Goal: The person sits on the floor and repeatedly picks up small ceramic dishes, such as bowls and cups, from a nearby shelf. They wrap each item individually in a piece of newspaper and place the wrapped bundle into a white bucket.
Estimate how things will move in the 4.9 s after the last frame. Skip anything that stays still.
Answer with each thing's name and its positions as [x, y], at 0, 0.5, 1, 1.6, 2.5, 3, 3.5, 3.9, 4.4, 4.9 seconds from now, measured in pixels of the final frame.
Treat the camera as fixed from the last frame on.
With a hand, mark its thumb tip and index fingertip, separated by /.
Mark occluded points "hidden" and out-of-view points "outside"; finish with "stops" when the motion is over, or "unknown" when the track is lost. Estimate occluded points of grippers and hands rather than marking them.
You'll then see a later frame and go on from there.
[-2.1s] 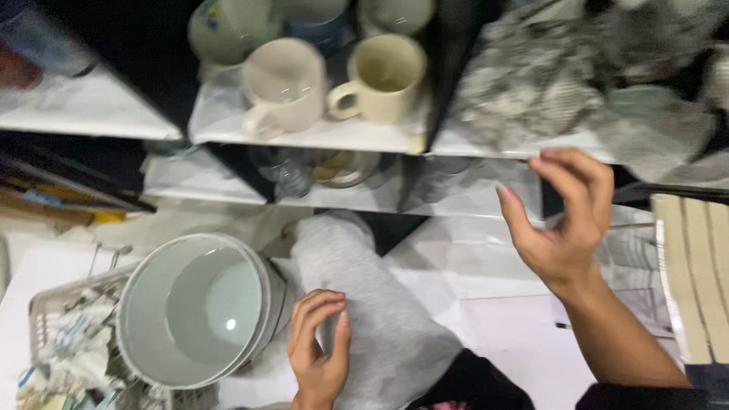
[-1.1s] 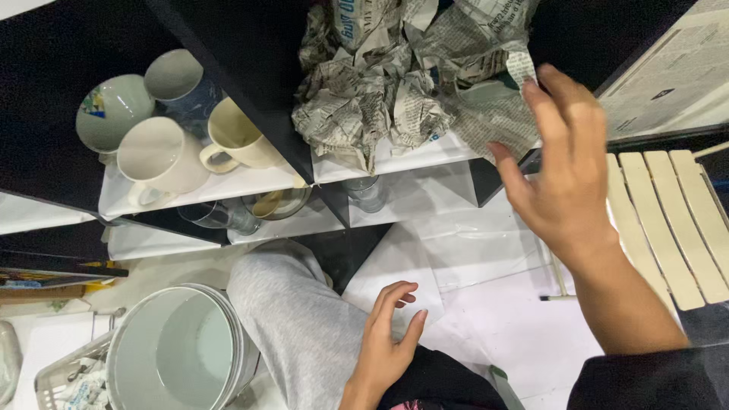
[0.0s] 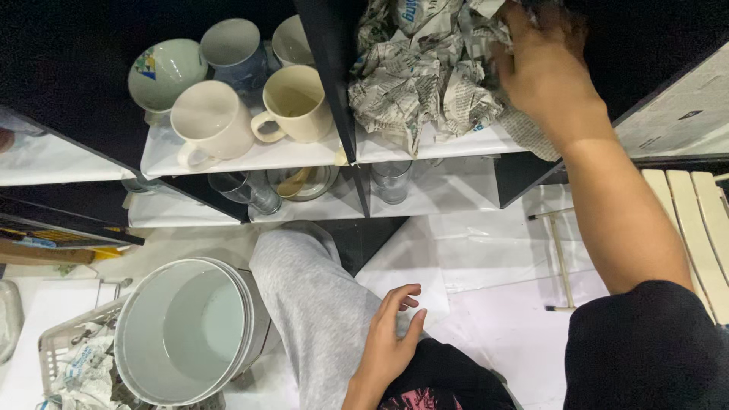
newspaper sheet with blue lettering: [507, 23] [504, 32] [520, 56] outside outside outside outside outside outside outside
left hand: [423, 313]/[419, 288] [425, 316]/[420, 292] [421, 326]/[417, 303] [244, 374]/[265, 347] outside outside outside outside outside outside
right hand: [494, 50]/[505, 16] [512, 60]/[506, 8] [571, 88]/[562, 16] [298, 394]/outside outside [190, 391]/[178, 391] [170, 385]/[138, 388] outside outside outside

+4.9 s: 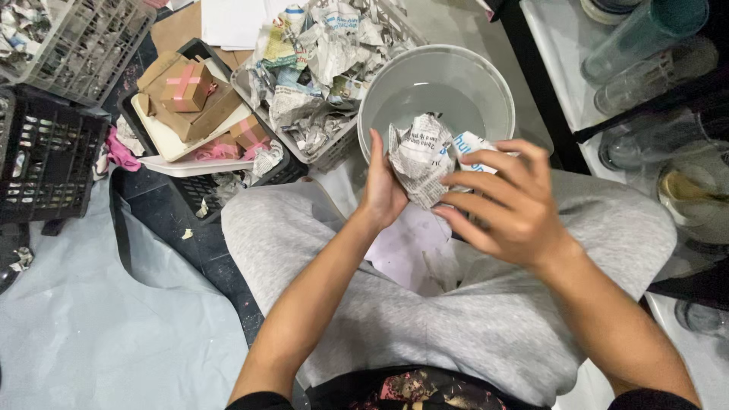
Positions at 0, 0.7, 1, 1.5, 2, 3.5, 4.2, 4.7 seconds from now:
newspaper sheet with blue lettering: [427, 159] [443, 154] [445, 149] [450, 145] [440, 144] [413, 186] [436, 174] [488, 164]
small white ceramic dish: hidden [435, 147] [431, 146] [431, 146] [431, 141] [430, 157] [483, 90] [519, 67]
left hand: [369, 130]/[423, 129] [386, 135]/[426, 133] [413, 149]/[423, 135] [413, 148]/[419, 133] [358, 128]/[417, 123] [364, 130]/[423, 135] [390, 126]/[437, 130] [465, 177]/[463, 126]
right hand: [438, 213]/[448, 200] [482, 143]/[480, 113] [479, 136]/[492, 116] [482, 136]/[520, 82] [442, 163]/[463, 170] [458, 152]/[467, 147] [502, 119]/[489, 120] [522, 106]/[506, 108]

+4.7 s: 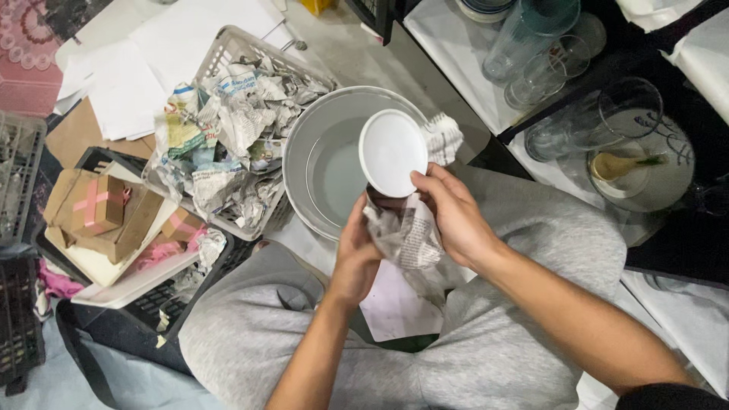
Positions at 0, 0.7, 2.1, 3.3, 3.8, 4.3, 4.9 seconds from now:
newspaper sheet with blue lettering: [407, 228] [384, 175] [344, 172] [302, 241] [302, 243] [293, 237] [321, 209]
small white ceramic dish: [393, 153] [420, 69] [466, 9] stops
left hand: [387, 251]/[373, 192] [378, 206]/[373, 190] [342, 200]/[321, 185] [331, 296]/[319, 274] [330, 289]/[324, 275] [311, 280]/[307, 273] [353, 277]/[350, 266]
right hand: [416, 172]/[403, 172] [436, 96]/[426, 104] [408, 46]/[403, 74] [370, 261]/[364, 258] [367, 239]/[366, 220] [385, 211]/[385, 195] [369, 222]/[359, 208]

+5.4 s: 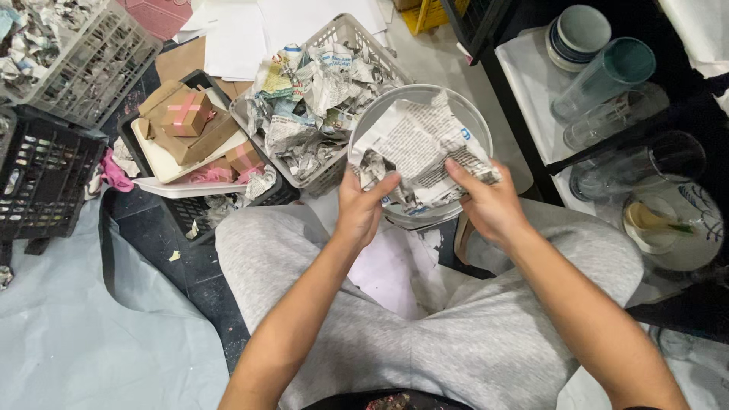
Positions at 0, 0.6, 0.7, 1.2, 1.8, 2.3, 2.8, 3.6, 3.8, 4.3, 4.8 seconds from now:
newspaper sheet with blue lettering: [421, 154] [432, 180] [440, 183] [433, 229] [424, 211] [434, 203] [414, 193] [413, 195] [418, 192] stops
left hand: [396, 177]/[374, 142] [400, 193]/[403, 169] [399, 197]/[408, 168] [394, 221]/[410, 230] [413, 223]/[428, 204] [422, 222]/[438, 207] [398, 179]/[413, 176] [409, 196]/[414, 187] [401, 178]/[404, 171] [407, 193]/[411, 168] [418, 202]/[414, 175]
right hand: [453, 166]/[447, 153] [453, 187]/[447, 172] [454, 184]/[448, 167] [454, 223]/[433, 213] [439, 196]/[434, 170] [453, 184]/[448, 166] [437, 214]/[414, 198] [424, 197]/[419, 180] [429, 194]/[424, 178] [425, 205]/[423, 161] [428, 213]/[429, 170]

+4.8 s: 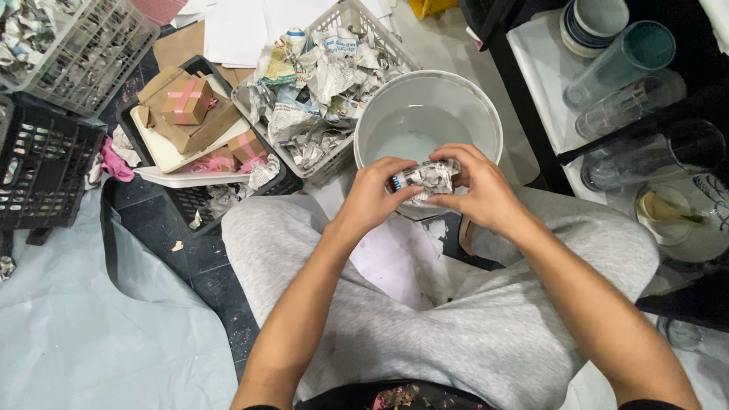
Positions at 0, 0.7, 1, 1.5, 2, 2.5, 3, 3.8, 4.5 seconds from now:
newspaper sheet with blue lettering: [425, 181] [430, 191] [421, 192] [313, 138] hidden hidden hidden hidden hidden
left hand: [421, 190]/[417, 163] [429, 207]/[427, 194] [413, 205]/[412, 197] [284, 135]/[293, 114] [268, 143]/[272, 129] [330, 131]/[339, 113] [537, 202]/[544, 209] outside outside
right hand: [431, 201]/[432, 158] [442, 193]/[437, 176] [429, 198]/[420, 178] [332, 139]/[332, 127] [286, 162]/[294, 158] [324, 165]/[323, 154] [647, 282]/[635, 268] outside outside

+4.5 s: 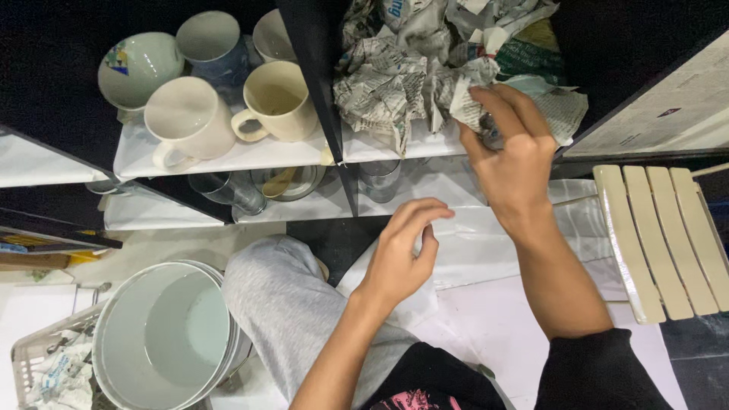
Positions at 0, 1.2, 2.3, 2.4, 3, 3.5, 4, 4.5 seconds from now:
small newspaper-wrapped bundle: [476, 105] outside outside outside outside outside outside outside
left hand: [428, 232]/[447, 213] outside/[203, 392] outside outside outside outside outside outside
right hand: [465, 125]/[477, 93] [214, 402]/outside outside outside outside outside outside outside

